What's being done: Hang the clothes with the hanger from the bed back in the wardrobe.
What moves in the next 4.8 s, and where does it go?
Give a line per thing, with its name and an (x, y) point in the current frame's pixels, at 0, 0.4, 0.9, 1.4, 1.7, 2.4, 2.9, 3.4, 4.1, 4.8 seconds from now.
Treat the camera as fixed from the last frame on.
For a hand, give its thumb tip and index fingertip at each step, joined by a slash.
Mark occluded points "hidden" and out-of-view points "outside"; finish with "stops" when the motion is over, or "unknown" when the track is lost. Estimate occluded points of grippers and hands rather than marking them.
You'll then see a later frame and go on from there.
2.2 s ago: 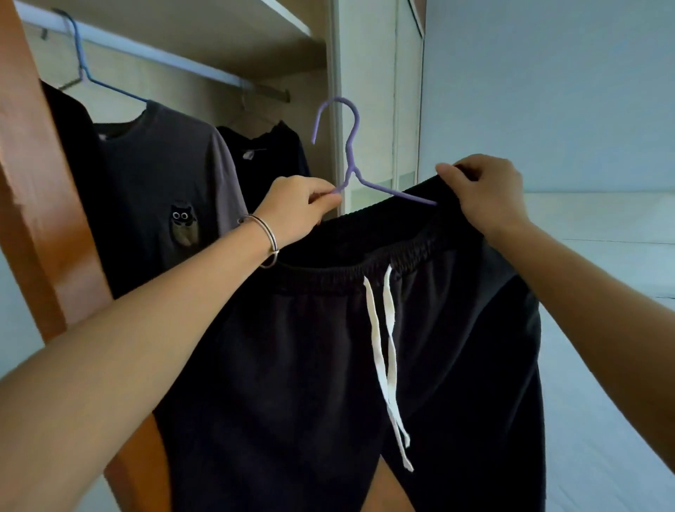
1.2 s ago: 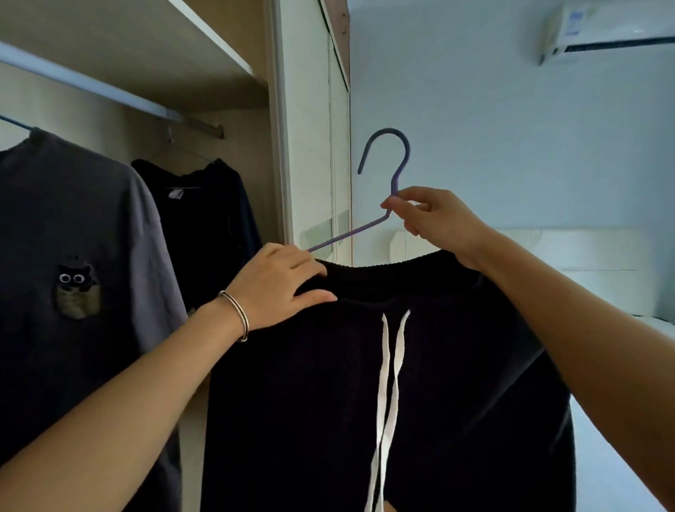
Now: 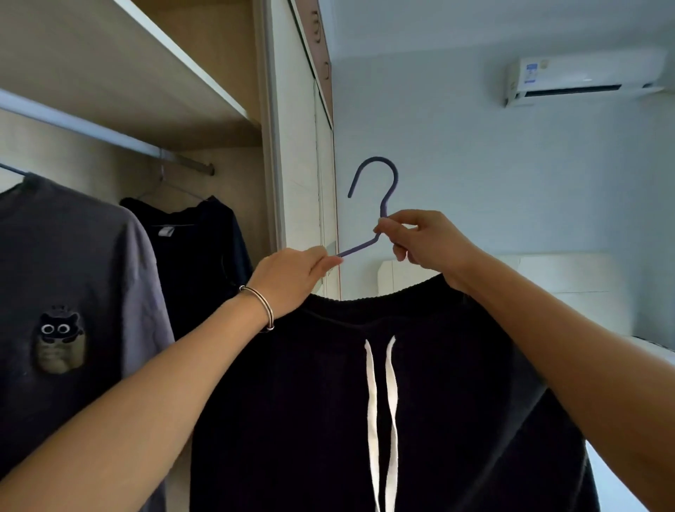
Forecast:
black drawstring pants on purple hanger: (385, 406) (337, 365) (294, 313) (233, 289) (194, 276) (157, 277) (173, 277) (152, 249) stops
gray cat T-shirt on blue hanger: (69, 327) (69, 327) (69, 327) (146, 253) (112, 246) (120, 293) (68, 316) (72, 290) outside outside
left hand: (338, 252)/(322, 268) (287, 251)/(279, 269) (240, 234)/(236, 240) (124, 256)/(134, 237) (116, 206)/(109, 207) (106, 201)/(96, 203) (63, 222)/(35, 199) (77, 185)/(40, 158) outside outside
right hand: (380, 217)/(370, 231) (379, 254)/(380, 269) (324, 242)/(322, 251) (250, 223)/(249, 231) (203, 198)/(202, 204) (174, 195)/(175, 194) (191, 207)/(184, 211) (128, 186)/(113, 192) outside (14, 170)/outside

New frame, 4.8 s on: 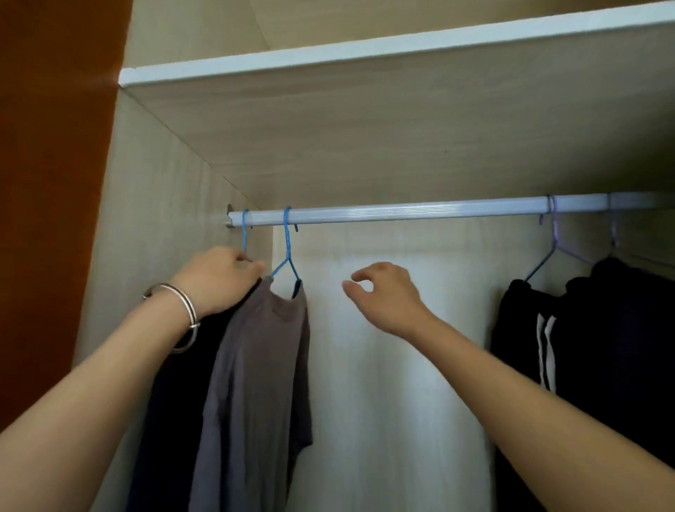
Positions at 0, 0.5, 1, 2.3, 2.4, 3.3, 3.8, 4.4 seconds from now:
black drawstring pants on purple hanger: (570, 369) (616, 419) (439, 397) (365, 408) (369, 411) (343, 428) (354, 433) (366, 476)
gray cat T-shirt on blue hanger: (258, 396) (256, 401) (267, 399) (280, 329) stops
navy printed shorts on purple hanger: (638, 348) (638, 348) (638, 348) outside outside (415, 416) (444, 426) (479, 510)
left hand: (262, 256)/(249, 268) (268, 284)/(261, 287) (260, 289)/(259, 295) (377, 299)/(367, 300) (372, 300)/(370, 310) (358, 296)/(359, 305) (358, 295)/(359, 307) outside
right hand: (343, 278)/(348, 278) (615, 293)/(635, 301) (407, 295)/(404, 300) outside (674, 294)/outside (420, 295)/(415, 299) (449, 295)/(443, 290) outside

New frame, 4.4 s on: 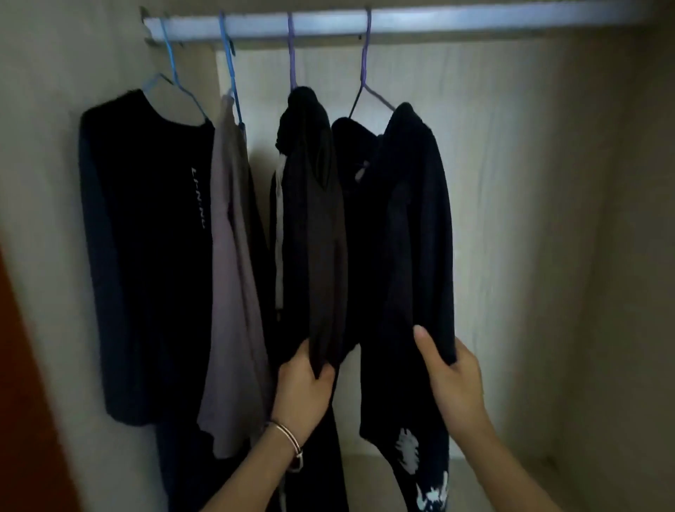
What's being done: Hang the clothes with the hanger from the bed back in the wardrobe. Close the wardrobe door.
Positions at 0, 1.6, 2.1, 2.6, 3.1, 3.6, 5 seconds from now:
black drawstring pants on purple hanger: (311, 274) outside outside outside outside outside hidden
navy printed shorts on purple hanger: (401, 290) (462, 422) (462, 422) (462, 422) (462, 422) (462, 422) hidden
white sliding wardrobe door: outside outside outside outside outside outside (276, 386)
left hand: (328, 360)/(331, 332) outside unknown
right hand: (411, 329)/(407, 331) outside unknown

